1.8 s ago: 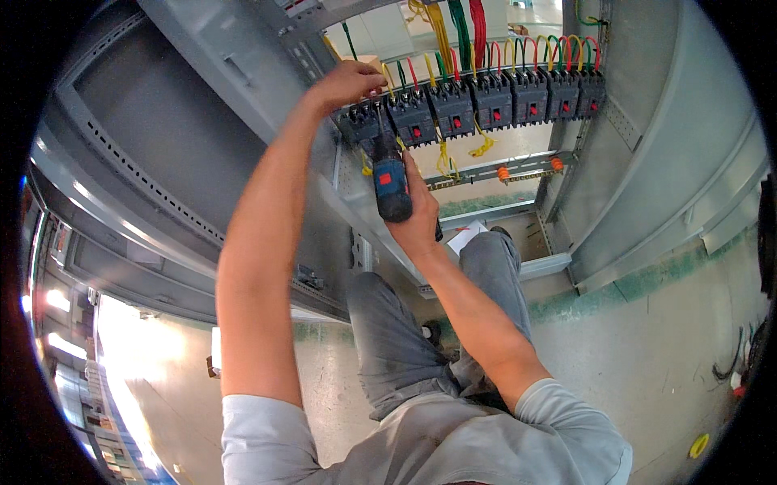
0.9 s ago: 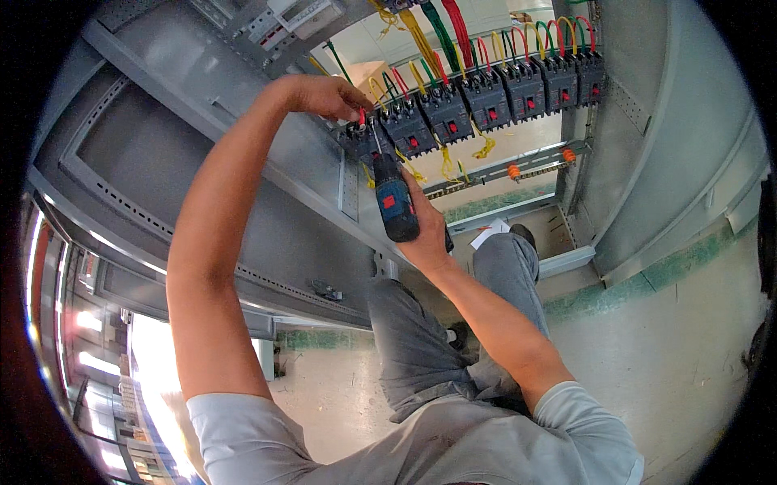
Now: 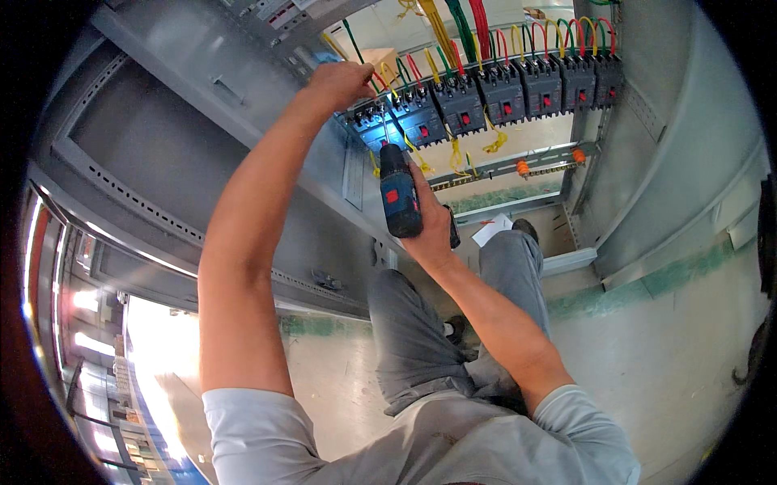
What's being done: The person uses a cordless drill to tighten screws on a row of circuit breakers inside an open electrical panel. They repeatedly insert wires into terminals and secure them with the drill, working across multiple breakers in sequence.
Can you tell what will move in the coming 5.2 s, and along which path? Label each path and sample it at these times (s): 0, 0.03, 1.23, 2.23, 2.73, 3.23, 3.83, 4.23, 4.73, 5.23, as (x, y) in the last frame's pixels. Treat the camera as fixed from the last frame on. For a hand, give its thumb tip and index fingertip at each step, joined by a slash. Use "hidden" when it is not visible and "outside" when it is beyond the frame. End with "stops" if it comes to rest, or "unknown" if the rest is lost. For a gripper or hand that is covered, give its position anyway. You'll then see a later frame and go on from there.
red wire: (379, 80) (379, 80) (383, 86) (382, 88) (383, 86) (384, 86) (383, 85) (373, 99) hidden hidden
left hand: (370, 95)/(364, 81) (371, 95)/(364, 81) (377, 97)/(368, 83) (375, 98)/(370, 86) (374, 97)/(372, 85) (378, 99)/(373, 85) (377, 81)/(371, 71) (374, 58)/(383, 75) (375, 56)/(377, 80) (368, 56)/(370, 81)

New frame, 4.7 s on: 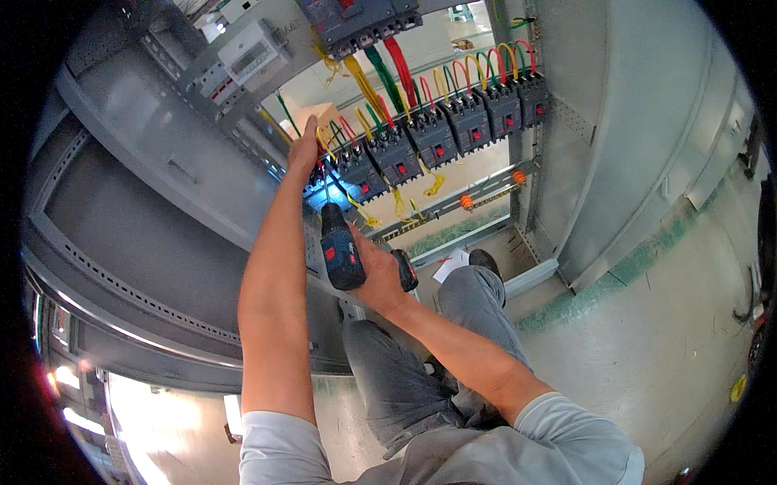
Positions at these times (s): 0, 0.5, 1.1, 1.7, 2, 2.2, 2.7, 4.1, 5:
blue and black cordless drill: (340, 251) (335, 254) (394, 243) (493, 228) (478, 231) (476, 232) (475, 236) (467, 241) (479, 240)
green wire: (289, 115) (289, 115) (289, 115) (289, 115) (289, 115) (289, 115) (289, 115) (289, 115) (274, 133)
left hand: (309, 119)/(314, 142) (302, 120)/(307, 144) (281, 133)/(293, 141) (308, 117)/(312, 132) (304, 118)/(315, 138) (305, 118)/(313, 134) (309, 132)/(307, 122) (296, 125)/(303, 148) (291, 132)/(297, 139)
right hand: (340, 271)/(351, 221) (340, 272)/(351, 224) (380, 270)/(386, 241) (470, 243)/(462, 242) (462, 246)/(456, 245) (459, 248)/(453, 244) (458, 257)/(450, 258) (452, 262)/(451, 258) (463, 260)/(460, 256)

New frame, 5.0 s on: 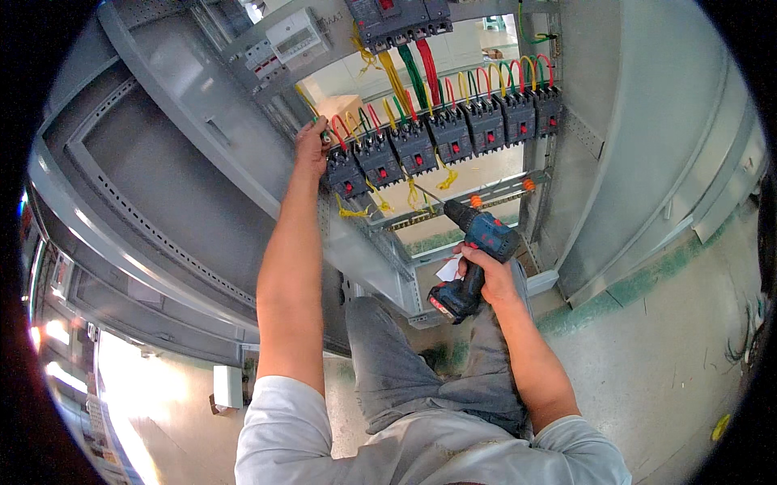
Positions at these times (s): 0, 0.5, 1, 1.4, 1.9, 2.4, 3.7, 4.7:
blue and black cordless drill: (486, 233) (483, 234) (482, 233) (480, 233) (476, 234) (504, 207) (411, 216) (346, 227)
green wire: (311, 109) (324, 125) (322, 143) (324, 140) (326, 136) stops
left hand: (324, 113)/(328, 121) (330, 124)/(321, 127) (321, 161)/(322, 150) (323, 156)/(324, 140) (320, 149)/(315, 133) (331, 144)/(329, 124) (332, 125)/(330, 127) (329, 139)/(330, 135)
right hand: (468, 249)/(466, 246) (461, 251)/(458, 248) (461, 250)/(461, 248) (462, 250)/(460, 247) (456, 249)/(456, 247) (476, 215)/(472, 213) (392, 235)/(396, 228) (349, 241)/(363, 196)

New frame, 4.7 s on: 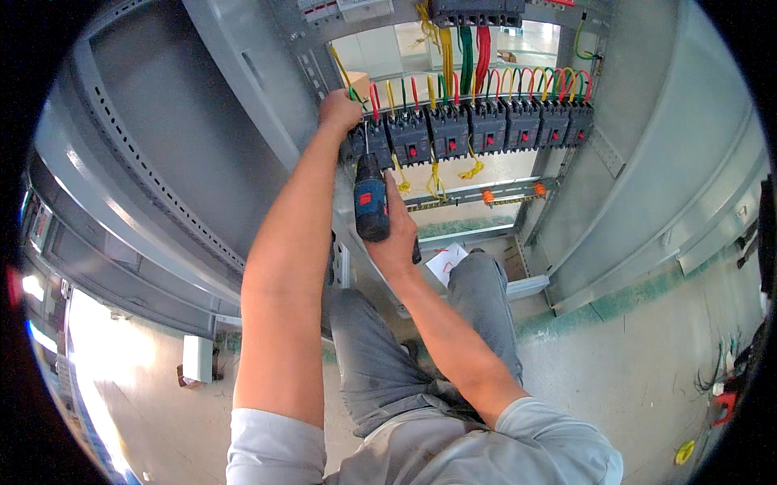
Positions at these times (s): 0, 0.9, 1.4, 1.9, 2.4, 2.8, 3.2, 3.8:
blue and black cordless drill: (370, 201) (374, 206) (380, 207) (381, 212) (382, 216) (386, 202) (371, 174) (361, 177)
right hand: (370, 217)/(397, 172) (370, 221)/(399, 177) (376, 222)/(403, 178) (378, 226)/(403, 182) (381, 229)/(402, 187) (383, 219)/(406, 173) (394, 200)/(387, 144) (385, 205)/(382, 146)

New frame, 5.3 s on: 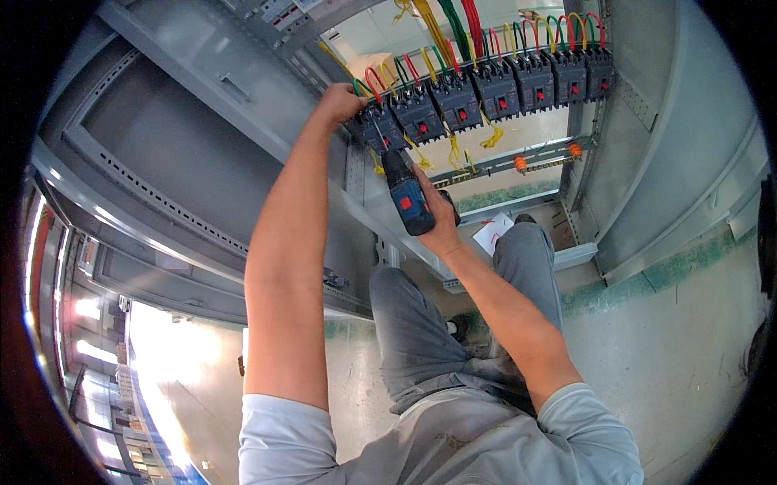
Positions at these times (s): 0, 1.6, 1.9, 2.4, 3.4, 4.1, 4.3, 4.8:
blue and black cordless drill: (409, 198) (378, 190) (372, 192) (380, 189) (376, 199) (376, 197) (375, 192) (370, 194)
yellow wire: (335, 59) (335, 59) (335, 59) (335, 59) (334, 50) (343, 70) (345, 79) (351, 107)
left hand: (367, 99)/(363, 101) (369, 101)/(364, 99) (363, 97)/(353, 102) (364, 66)/(373, 81) (348, 53)/(339, 65) (335, 52)/(349, 67) (354, 85)/(350, 85) (343, 117)/(356, 113)
right hand: (408, 207)/(420, 164) (381, 202)/(393, 165) (373, 204)/(383, 166) (380, 206)/(397, 164) (379, 211)/(395, 167) (379, 216)/(391, 171) (377, 207)/(393, 162) (368, 207)/(390, 159)

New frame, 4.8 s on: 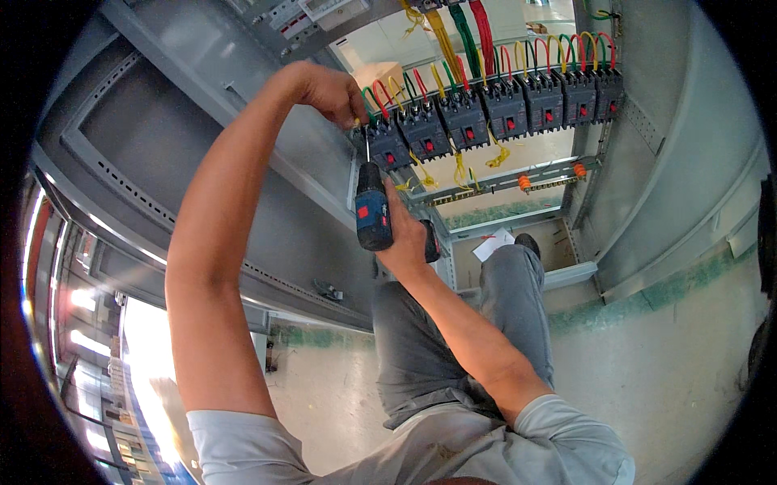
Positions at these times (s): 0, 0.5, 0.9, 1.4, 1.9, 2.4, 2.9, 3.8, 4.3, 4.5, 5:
left hand: (349, 130)/(362, 126) (355, 127)/(368, 117) (342, 144)/(353, 131) (366, 126)/(365, 118) (349, 127)/(358, 122) (347, 116)/(350, 100) (352, 119)/(352, 102) (355, 121)/(355, 107) stops

